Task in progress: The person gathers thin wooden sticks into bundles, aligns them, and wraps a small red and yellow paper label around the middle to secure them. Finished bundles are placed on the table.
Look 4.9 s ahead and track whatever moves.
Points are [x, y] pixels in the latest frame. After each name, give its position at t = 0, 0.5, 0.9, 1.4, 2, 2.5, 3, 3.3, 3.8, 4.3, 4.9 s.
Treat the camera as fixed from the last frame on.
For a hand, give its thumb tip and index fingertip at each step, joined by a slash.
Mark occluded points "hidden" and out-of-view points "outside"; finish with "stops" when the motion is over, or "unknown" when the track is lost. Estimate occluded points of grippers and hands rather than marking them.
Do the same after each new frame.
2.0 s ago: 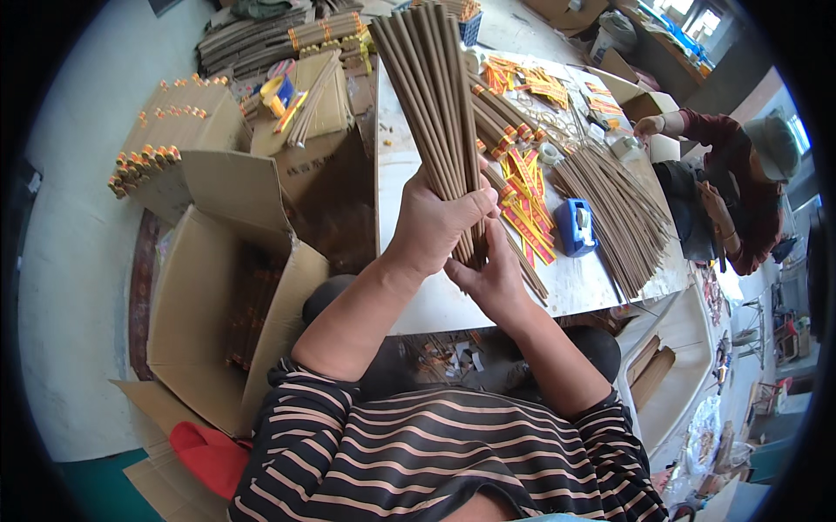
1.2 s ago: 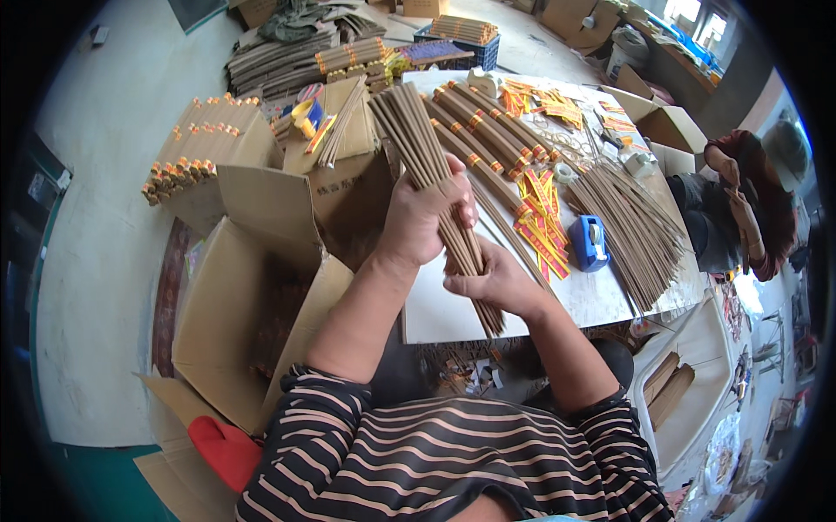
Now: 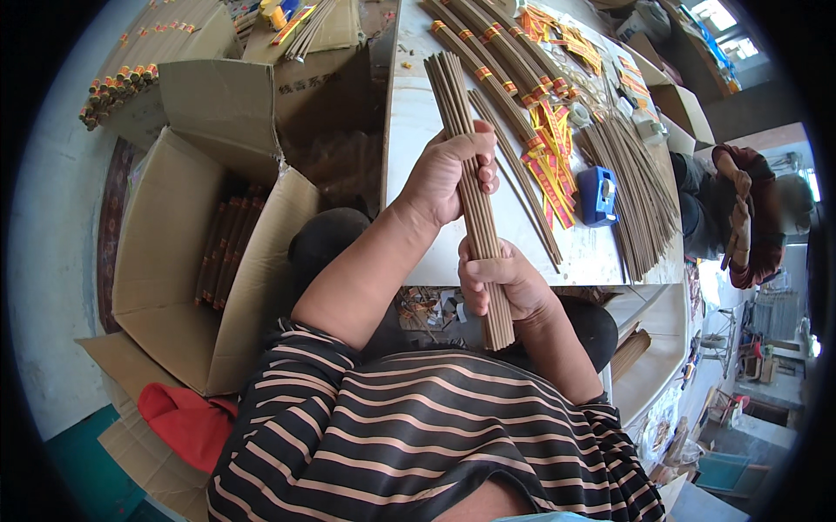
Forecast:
bundle of thin brown sticks: [475, 202] [472, 205] [466, 203] [476, 206] [477, 208] [473, 205] [472, 197] [468, 199] [582, 164] [529, 146] [452, 198]
left hand: [490, 139]/[482, 133] [483, 135]/[470, 138] [479, 135]/[468, 133] [485, 131]/[479, 132] [493, 146]/[485, 145] [485, 133]/[478, 137] [490, 138]/[482, 132] [481, 130]/[469, 130] [614, 191]/[613, 152] [554, 164]/[550, 149] [467, 139]/[456, 134]
right hand: [466, 269]/[465, 257] [459, 267]/[471, 257] [454, 266]/[468, 258] [467, 275]/[467, 268] [459, 274]/[470, 266] [458, 275]/[464, 266] [453, 267]/[461, 259] [453, 268]/[463, 260] [481, 207]/[497, 168] [468, 198]/[471, 179] [445, 259]/[461, 253]

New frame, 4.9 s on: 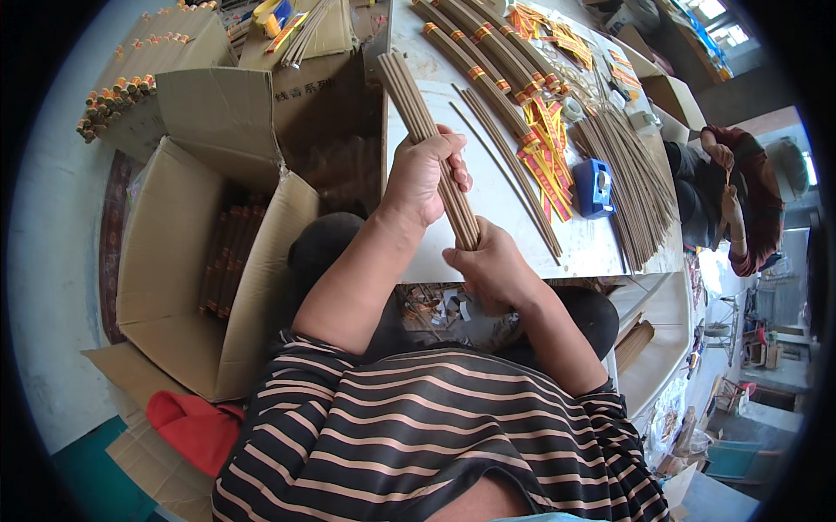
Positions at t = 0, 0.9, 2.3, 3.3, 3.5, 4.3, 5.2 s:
bundle of thin brown sticks: [451, 193] [455, 192] [469, 194] [441, 167] [390, 145] [447, 175] [445, 189]
single thin brown stick: hidden hidden hidden [457, 199] [498, 245] hidden hidden
left hand: [463, 135]/[452, 131] [467, 133]/[451, 137] [482, 140]/[471, 151] [450, 108]/[438, 131] [359, 78]/[358, 107] [455, 117]/[442, 129] [453, 121]/[440, 128]
right hand: [447, 253]/[462, 247] [450, 262]/[464, 252] [453, 261]/[465, 253] [475, 236]/[485, 236] [528, 283]/[534, 278] [441, 245]/[447, 246] [447, 250]/[460, 247]

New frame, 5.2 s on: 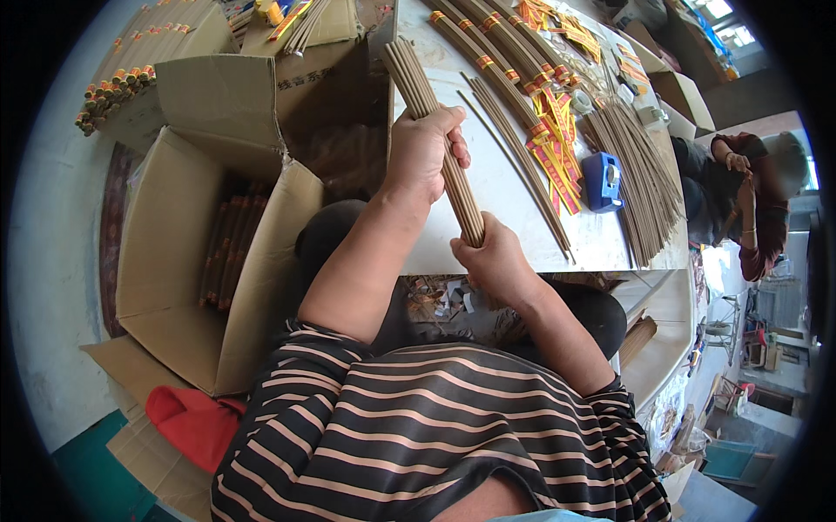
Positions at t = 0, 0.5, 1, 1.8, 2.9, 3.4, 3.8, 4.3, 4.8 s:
bundle of thin brown sticks: [453, 180] [462, 147] [404, 248] [368, 223] [463, 195] [464, 191] [464, 196] [460, 192] [455, 192]
left hand: [462, 111]/[449, 117] [415, 38]/[414, 44] unknown
right hand: [454, 243]/[468, 240] [461, 225]/[478, 225] [391, 340]/[415, 320] [392, 327]/[397, 302] [459, 275]/[469, 265] [466, 254]/[479, 248] [457, 270]/[471, 262] [458, 259]/[472, 251] [463, 247]/[478, 242]

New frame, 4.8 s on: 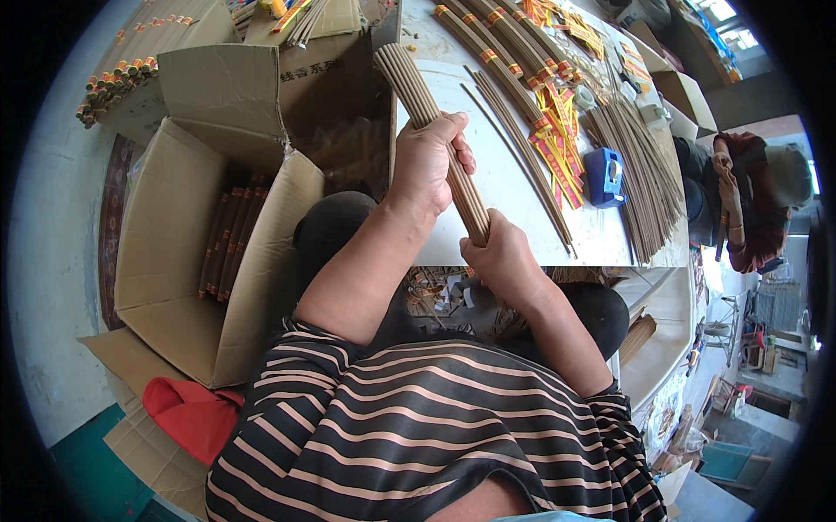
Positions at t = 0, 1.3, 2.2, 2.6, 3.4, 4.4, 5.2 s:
bundle of thin brown sticks: [458, 183] [459, 170] [462, 175] [439, 161] [460, 171] [427, 158] [476, 96]
few thin brown sticks: hidden hidden [475, 191] [542, 217] [527, 157] hidden hidden
left hand: [465, 114]/[454, 126] [472, 110]/[464, 130] [461, 105]/[460, 128] [429, 86]/[429, 111] [466, 111]/[459, 125] [437, 89]/[424, 92] [533, 98]/[515, 94]
right hand: [465, 239]/[480, 234] [473, 215]/[489, 210] [478, 215]/[483, 213] [543, 243]/[547, 246] [480, 198]/[482, 198] [433, 226]/[443, 221] [445, 191]/[453, 184]

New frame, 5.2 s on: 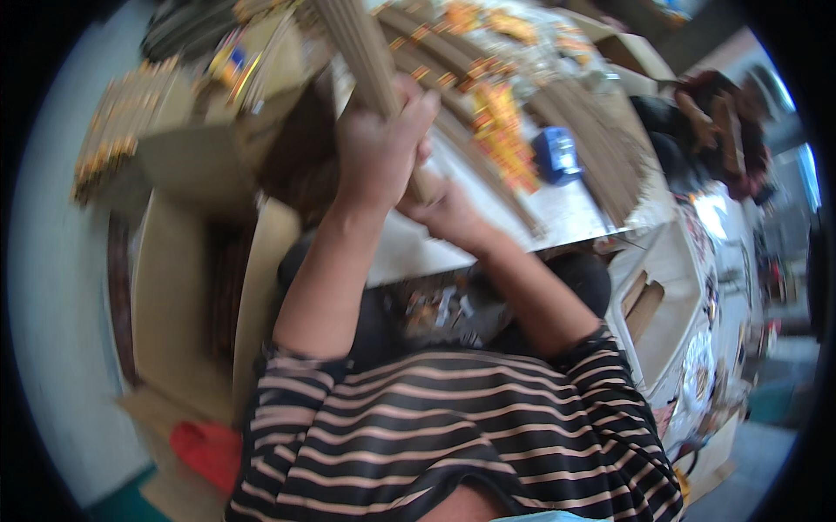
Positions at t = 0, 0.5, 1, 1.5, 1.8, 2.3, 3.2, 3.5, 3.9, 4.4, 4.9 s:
bundle of thin brown sticks: [392, 117] [377, 190] [351, 210] [358, 209] [334, 206] [344, 201] [340, 198] [327, 195] [319, 192] [344, 187] [358, 197]
few thin brown sticks: hidden hidden hidden hidden hidden hidden [343, 226] [369, 243] [461, 229] [453, 148] [428, 176]
left hand: [433, 103]/[415, 105] [371, 135]/[366, 145] [349, 159]/[343, 159] [347, 159]/[346, 173] [334, 158]/[334, 177] [336, 160]/[337, 173] [332, 153]/[338, 168] [309, 149]/[317, 163] [299, 145]/[300, 167] [335, 137]/[333, 160] [343, 140]/[346, 159]
right hand: [394, 208]/[402, 200] [393, 248]/[414, 245] [358, 268]/[373, 266] [375, 265]/[393, 264] [376, 250]/[399, 226] [383, 247]/[403, 235] [382, 249]/[397, 242] [419, 274]/[433, 268] [509, 285]/[519, 279] [492, 197]/[504, 188] [386, 261]/[403, 259]

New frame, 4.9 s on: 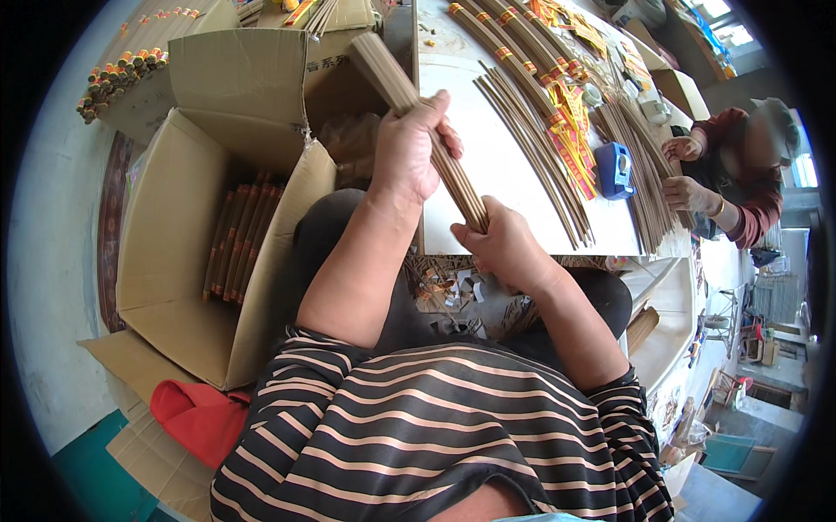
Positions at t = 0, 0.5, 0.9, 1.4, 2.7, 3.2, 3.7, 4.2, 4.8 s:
bundle of thin brown sticks: [441, 159] [442, 168] [443, 167] [441, 166] [551, 165] [570, 145] [563, 122] [572, 109] [564, 192]
left hand: [446, 93]/[443, 114] [437, 86]/[429, 119] [438, 88]/[433, 111] [440, 87]/[437, 105] [632, 75]/[602, 102] [675, 156]/[655, 151] [648, 150]/[627, 157] [656, 115]/[635, 119] [640, 165]/[614, 168]
right hand: [450, 235]/[466, 236] [446, 246]/[461, 247] [447, 246]/[464, 248] [454, 239]/[473, 237] [499, 242]/[507, 243] [496, 183]/[499, 170] [490, 184]/[490, 168] [500, 180]/[506, 178] [517, 276]/[526, 262]

